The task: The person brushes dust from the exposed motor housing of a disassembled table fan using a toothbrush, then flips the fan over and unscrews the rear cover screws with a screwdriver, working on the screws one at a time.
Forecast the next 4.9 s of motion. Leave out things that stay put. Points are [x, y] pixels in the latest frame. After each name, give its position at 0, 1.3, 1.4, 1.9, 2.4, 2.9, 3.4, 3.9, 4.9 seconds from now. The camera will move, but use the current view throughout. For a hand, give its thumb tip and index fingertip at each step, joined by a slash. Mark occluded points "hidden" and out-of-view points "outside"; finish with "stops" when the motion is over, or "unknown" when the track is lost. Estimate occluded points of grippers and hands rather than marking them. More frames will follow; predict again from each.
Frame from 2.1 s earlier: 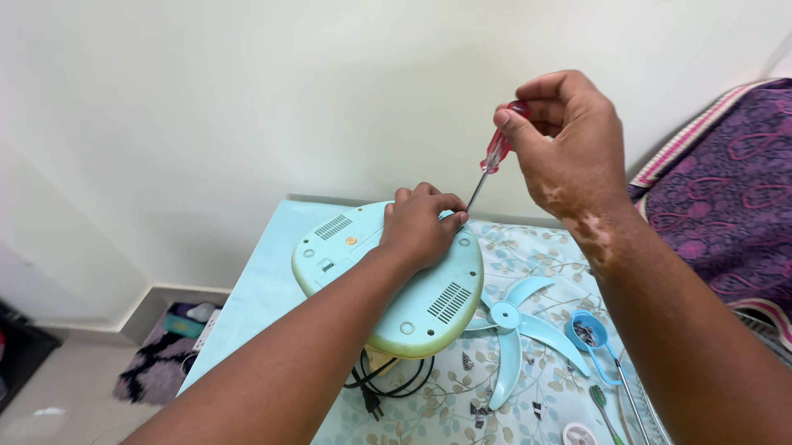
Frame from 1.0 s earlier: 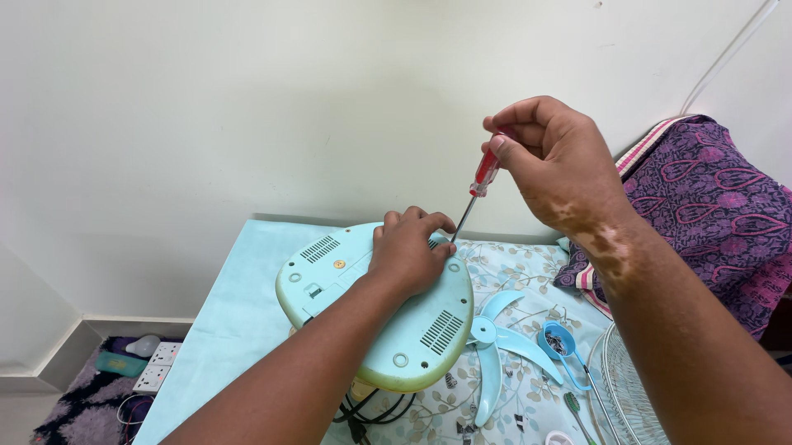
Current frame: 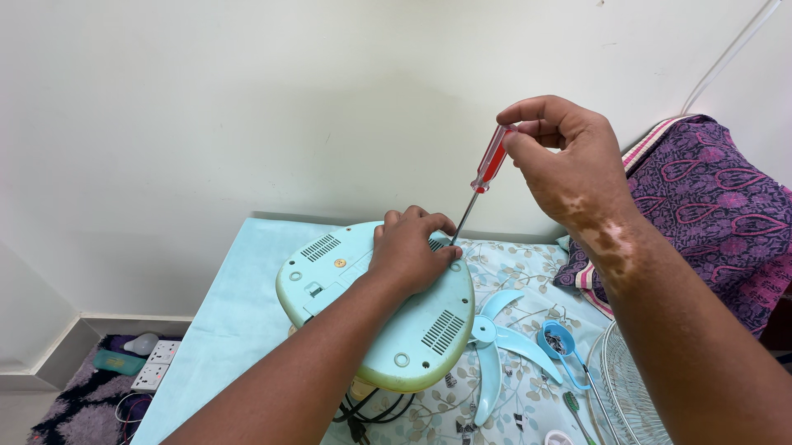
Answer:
red-handled screwdriver: [481, 183] [483, 184] [484, 184] [483, 182] [500, 179] [523, 190] [530, 199] [538, 199] hidden
small metal screw: hidden hidden hidden hidden [461, 246] [483, 253] [486, 266] [509, 280] hidden
left hand: [458, 254]/[453, 238] [458, 256]/[453, 240] [459, 254]/[453, 239] [459, 253]/[453, 239] [458, 253]/[450, 239] [457, 253]/[450, 242] [460, 256]/[412, 203] [416, 228]/[410, 226] [409, 219]/[399, 218]
right hand: [508, 139]/[500, 126] [511, 138]/[510, 129] [507, 137]/[507, 130] [505, 139]/[509, 135] [536, 125]/[554, 99] [561, 141]/[578, 117] [570, 148]/[582, 126] [558, 138]/[561, 128] [431, 230]/[431, 227]

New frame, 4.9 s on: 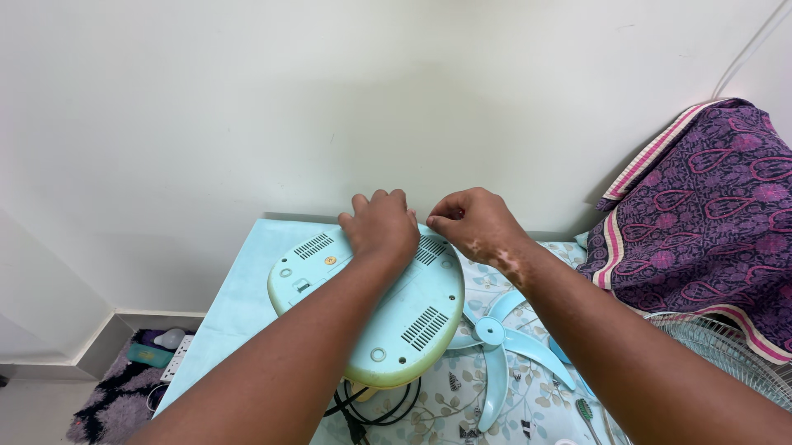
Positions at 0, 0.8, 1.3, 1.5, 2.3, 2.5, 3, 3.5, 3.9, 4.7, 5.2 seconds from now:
red-handled screwdriver: hidden [447, 221] [449, 223] [448, 221] [550, 355] hidden hidden hidden [561, 424] outside outside
table fan body with pale blue base: [366, 303] [365, 302] [367, 301] [368, 301] [366, 302] [363, 304] [364, 317] [362, 324] [365, 322] [374, 300] [373, 312]
small metal screw: hidden hidden hidden hidden hidden hidden hidden hidden [495, 336] [521, 438] outside
left hand: [410, 213]/[400, 212] [412, 205]/[398, 220] [414, 210]/[402, 218] [410, 207]/[401, 217] [418, 208]/[408, 227] [416, 212]/[406, 230] [415, 217]/[404, 236] [414, 221]/[404, 237] [437, 229]/[422, 237] [456, 266]/[436, 253] [456, 280]/[438, 262]
right hand: [430, 223]/[432, 221] [418, 229]/[421, 224] [419, 229]/[422, 209] [420, 226]/[419, 216] [477, 285]/[479, 284] [467, 336]/[469, 333] [464, 329]/[467, 333] [451, 338]/[457, 332] [497, 342]/[502, 349] outside outside

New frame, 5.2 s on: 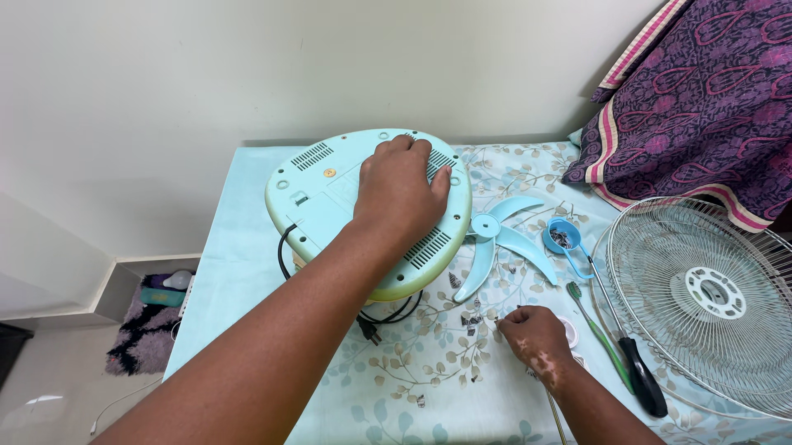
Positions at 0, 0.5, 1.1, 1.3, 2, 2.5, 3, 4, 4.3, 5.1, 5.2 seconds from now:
red-handled screwdriver: [552, 405] [559, 365] [554, 152] [540, 61] [498, 90] [483, 92] [480, 97] [493, 93] [493, 88] [494, 81] [495, 82]
small metal screw: [457, 218] [457, 218] [457, 218] [457, 218] [457, 218] [457, 218] [462, 191] [467, 191] [466, 191] hidden hidden
left hand: [444, 171]/[425, 157] [446, 168]/[429, 155] [436, 157]/[423, 143] [440, 160]/[426, 142] [437, 158]/[423, 140] [436, 158]/[422, 141] [441, 157]/[451, 154] [456, 188]/[480, 173] [482, 194]/[477, 178] [480, 195]/[477, 176] [486, 194]/[487, 175]
right hand: [500, 325]/[507, 330] [521, 270]/[524, 278] [566, 95]/[572, 73] [559, 0]/outside [503, 32]/outside [484, 45]/outside [473, 35]/[484, 8] [518, 4]/outside outside outside outside

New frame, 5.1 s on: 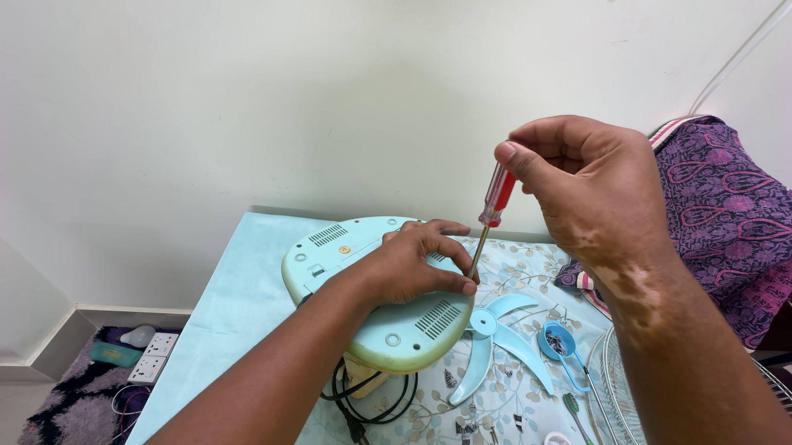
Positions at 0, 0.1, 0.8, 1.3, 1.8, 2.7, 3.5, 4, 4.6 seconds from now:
red-handled screwdriver: [491, 216] [492, 217] [511, 220] [527, 215] [556, 209] [586, 199] [636, 195] [610, 183] [576, 198]
table fan body with pale blue base: [377, 293] [379, 293] [382, 297] [388, 298] [391, 302] [399, 309] [403, 314] [409, 319] [400, 305]
left hand: [473, 299]/[470, 280] [478, 298]/[479, 281] [485, 308]/[484, 289] [497, 307]/[491, 296] [509, 307]/[510, 292] [535, 306]/[531, 292] [552, 306]/[545, 292] [566, 322]/[539, 303] [538, 289]/[534, 281]
right hand: [503, 155]/[511, 145] [509, 159]/[507, 144] [517, 149]/[543, 132] [537, 133]/[546, 122] [601, 126]/[596, 99] [652, 106]/[630, 79] [725, 60]/[699, 41] [699, 64]/[717, 65] [620, 133]/[599, 124]

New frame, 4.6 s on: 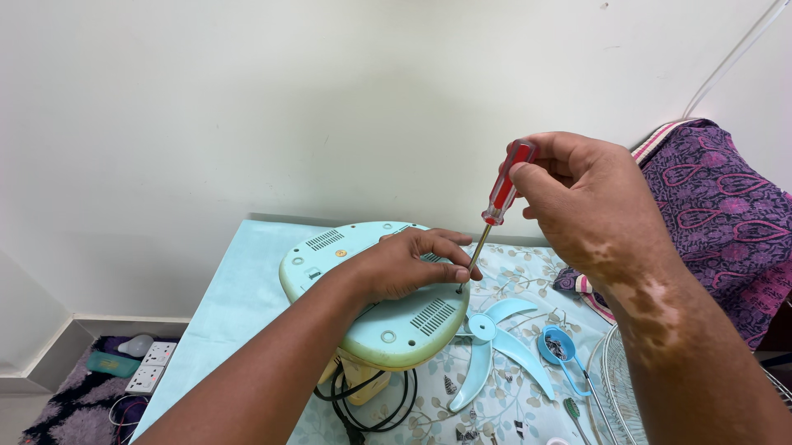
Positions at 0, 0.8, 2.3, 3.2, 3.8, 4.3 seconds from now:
red-handled screwdriver: [494, 215] [491, 219] [489, 220] [499, 233] [474, 293] [541, 365]
small metal screw: [459, 290] [458, 296] [454, 290] [435, 279] [426, 261] hidden
left hand: [474, 280]/[476, 275] [472, 281]/[477, 278] [455, 299]/[461, 287] [438, 273]/[425, 281] [431, 253]/[421, 265] [448, 263]/[438, 272]
right hand: [516, 172]/[509, 163] [502, 178]/[516, 157] [518, 181]/[514, 154] [485, 200]/[476, 198] [420, 266]/[437, 260] [488, 315]/[495, 315]

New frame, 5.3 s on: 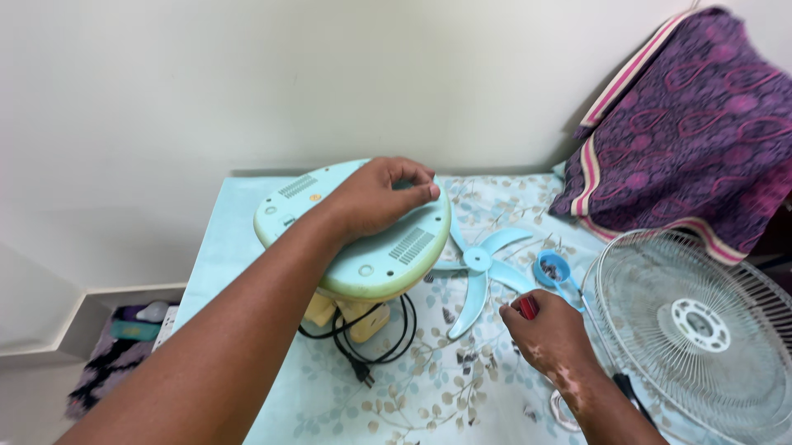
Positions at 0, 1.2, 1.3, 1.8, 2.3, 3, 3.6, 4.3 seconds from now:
red-handled screwdriver: [540, 340] [425, 145] [418, 146] [405, 155] [386, 160] stops
left hand: [438, 193]/[431, 196] [399, 211]/[399, 200] [396, 210]/[402, 199] [394, 213]/[403, 207] [391, 210]/[399, 211] [391, 210]/[399, 210] [392, 210]/[400, 211] [394, 199]/[397, 202]
right hand: [501, 310]/[519, 319] [427, 73]/[445, 39] [417, 76]/[435, 45] [406, 92]/[422, 46] [375, 98]/[399, 45] [373, 86]/[379, 46] [350, 82]/[381, 43] [380, 59]/[371, 39]

